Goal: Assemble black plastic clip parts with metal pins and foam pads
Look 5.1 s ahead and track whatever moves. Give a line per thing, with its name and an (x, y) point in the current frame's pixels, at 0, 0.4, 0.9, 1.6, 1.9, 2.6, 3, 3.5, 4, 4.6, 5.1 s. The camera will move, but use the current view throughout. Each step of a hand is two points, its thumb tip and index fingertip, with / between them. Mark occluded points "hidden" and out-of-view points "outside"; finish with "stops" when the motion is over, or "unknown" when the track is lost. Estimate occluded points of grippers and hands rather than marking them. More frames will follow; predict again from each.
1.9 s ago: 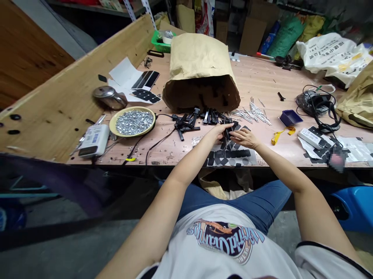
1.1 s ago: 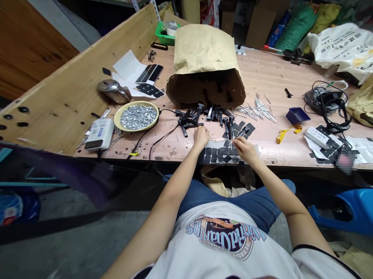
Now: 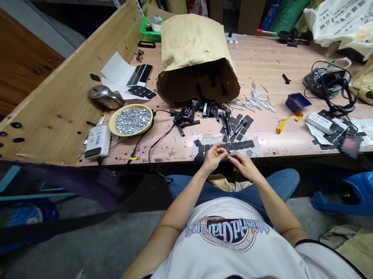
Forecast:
black plastic clip with metal pin: (240, 126) (240, 126) (240, 126) (235, 130) (235, 134) (226, 139) (228, 144) (238, 152) (234, 157) hidden hidden
left hand: (228, 153)/(225, 144) (224, 147)/(221, 138) (218, 144)/(216, 139) (201, 132)/(202, 131) (203, 130)/(205, 130) (218, 135)/(210, 130) (225, 141)/(220, 132) (220, 138)/(216, 130) (217, 137)/(215, 132) (213, 138)/(212, 138) (189, 136)/(190, 136)
right hand: (230, 159)/(226, 161) (241, 155)/(238, 153) (245, 151)/(240, 149) (235, 133)/(231, 136) (237, 136)/(230, 137) (226, 140)/(225, 143) (227, 146)/(225, 149) (241, 154)/(237, 153) (238, 155)/(235, 155) (249, 150)/(246, 148) (224, 138)/(215, 136)

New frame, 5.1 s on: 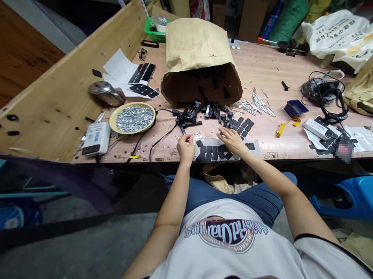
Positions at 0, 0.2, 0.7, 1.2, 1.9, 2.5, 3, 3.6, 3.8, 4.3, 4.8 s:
black plastic clip with metal pin: (221, 129) (220, 130) (220, 138) (223, 143) (237, 157) (236, 158) hidden hidden hidden hidden hidden
black plastic clip with metal pin: (230, 119) (230, 119) (230, 119) (230, 119) (230, 119) (230, 119) (230, 119) (231, 129) (227, 136) (224, 144) (224, 146)
left hand: (191, 137)/(192, 137) (202, 138)/(203, 138) (211, 133)/(206, 133) (219, 140)/(211, 132) (219, 141)/(216, 132) (217, 141)/(214, 134) (189, 134)/(188, 132) (204, 135)/(203, 136) (207, 134)/(205, 134) (218, 138)/(217, 140) (220, 139)/(219, 140)
right hand: (225, 140)/(217, 138) (221, 137)/(216, 140) (221, 140)/(220, 140) (222, 145)/(222, 146) (240, 158)/(236, 156) (234, 159)/(230, 157) (234, 136)/(228, 135) (235, 133)/(225, 135) (228, 140)/(221, 136) (222, 144)/(223, 147) (222, 145)/(223, 149)

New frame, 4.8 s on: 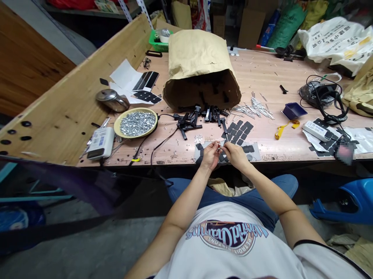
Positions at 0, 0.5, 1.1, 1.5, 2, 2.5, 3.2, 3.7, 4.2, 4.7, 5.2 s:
black plastic clip with metal pin: (223, 148) (226, 150) (254, 153) hidden hidden hidden hidden hidden hidden hidden hidden
black plastic clip with metal pin: (224, 126) (224, 126) (224, 126) (224, 126) (224, 126) (224, 126) (224, 126) (225, 135) (222, 143) (221, 146) (222, 149)
left hand: (219, 141)/(218, 143) (222, 144)/(221, 145) (224, 146)/(224, 144) (214, 142)/(215, 144) (214, 143)/(216, 144) (212, 144)/(214, 146) (194, 142)/(196, 141) (199, 140)/(202, 139) (215, 138)/(212, 139) (218, 139)/(215, 143) (220, 142)/(220, 147)
right hand: (221, 148)/(222, 151) (223, 153)/(222, 151) (249, 159)/(245, 153) (246, 157)/(242, 153) (247, 156)/(242, 151) (246, 154)/(242, 150) (228, 136)/(222, 139) (227, 138)/(217, 136) (221, 145)/(221, 147) (221, 147)/(221, 149) (221, 152)/(219, 153)

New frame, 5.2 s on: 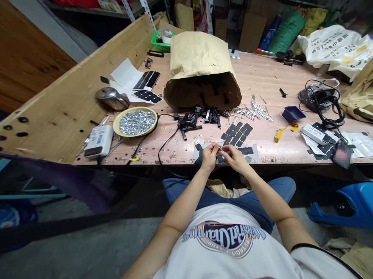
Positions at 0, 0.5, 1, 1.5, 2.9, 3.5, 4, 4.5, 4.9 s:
black plastic clip with metal pin: (221, 150) (235, 160) (234, 161) (236, 164) hidden hidden hidden hidden hidden
bunch of black plastic clips: (213, 115) (213, 115) (213, 115) (213, 115) (213, 116) (221, 117) (227, 119) (228, 122) (226, 137)
left hand: (219, 143)/(219, 148) (221, 145)/(223, 145) (217, 144)/(219, 146) (217, 145)/(219, 146) (211, 126)/(213, 122) (211, 117)/(209, 118) (214, 122)/(223, 115) (228, 127)/(227, 127) (230, 145)/(229, 136)
right hand: (220, 153)/(218, 154) (243, 161)/(236, 157) (241, 161)/(235, 159) (233, 166)/(228, 164) (226, 118)/(226, 115) (234, 124)/(235, 123) (236, 127)/(237, 127) (231, 125)/(230, 126) (231, 136)/(226, 128)

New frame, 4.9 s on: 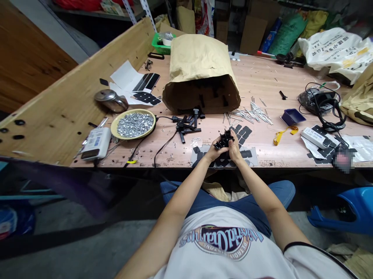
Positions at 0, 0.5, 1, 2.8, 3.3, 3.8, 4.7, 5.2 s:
bunch of black plastic clips: (224, 140) (228, 145) (219, 144) (225, 147) (223, 147) (224, 147) (231, 148) (231, 153)
large brown paper bag: (200, 74) (200, 74) (200, 74) hidden hidden (206, 72) (207, 59) (207, 59)
pile of metal pins: (254, 115) (254, 115) (255, 115) (245, 127) stops
thin metal pin: hidden hidden hidden hidden hidden hidden (247, 133) (239, 146)
left hand: (228, 147)/(228, 139) (232, 151)/(231, 143) (223, 148)/(220, 144) (227, 153)/(225, 148) (227, 155)/(224, 151) (226, 154)/(224, 151) (232, 151)/(230, 144) (230, 153)/(230, 148)
right hand: (230, 139)/(225, 130) (237, 148)/(234, 130) (246, 114)/(253, 108) unknown

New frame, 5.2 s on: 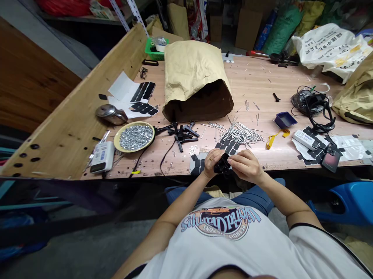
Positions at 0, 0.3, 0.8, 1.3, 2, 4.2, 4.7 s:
bunch of black plastic clips: (223, 164) (223, 164) (214, 149) (221, 156) stops
thin metal pin: hidden hidden (246, 139) (244, 129) (233, 145) (227, 155) (227, 156)
left hand: (224, 161)/(223, 155) (223, 160)/(225, 155) (223, 151)/(218, 147) (222, 157)/(221, 150) (222, 154)/(222, 148) (224, 154)/(222, 151) (225, 154)/(222, 151)
right hand: (230, 165)/(223, 163) (231, 166)/(222, 164) (247, 138)/(245, 139) (245, 132)/(242, 127) (239, 147)/(242, 141) (232, 161)/(225, 159) (230, 162)/(223, 161)

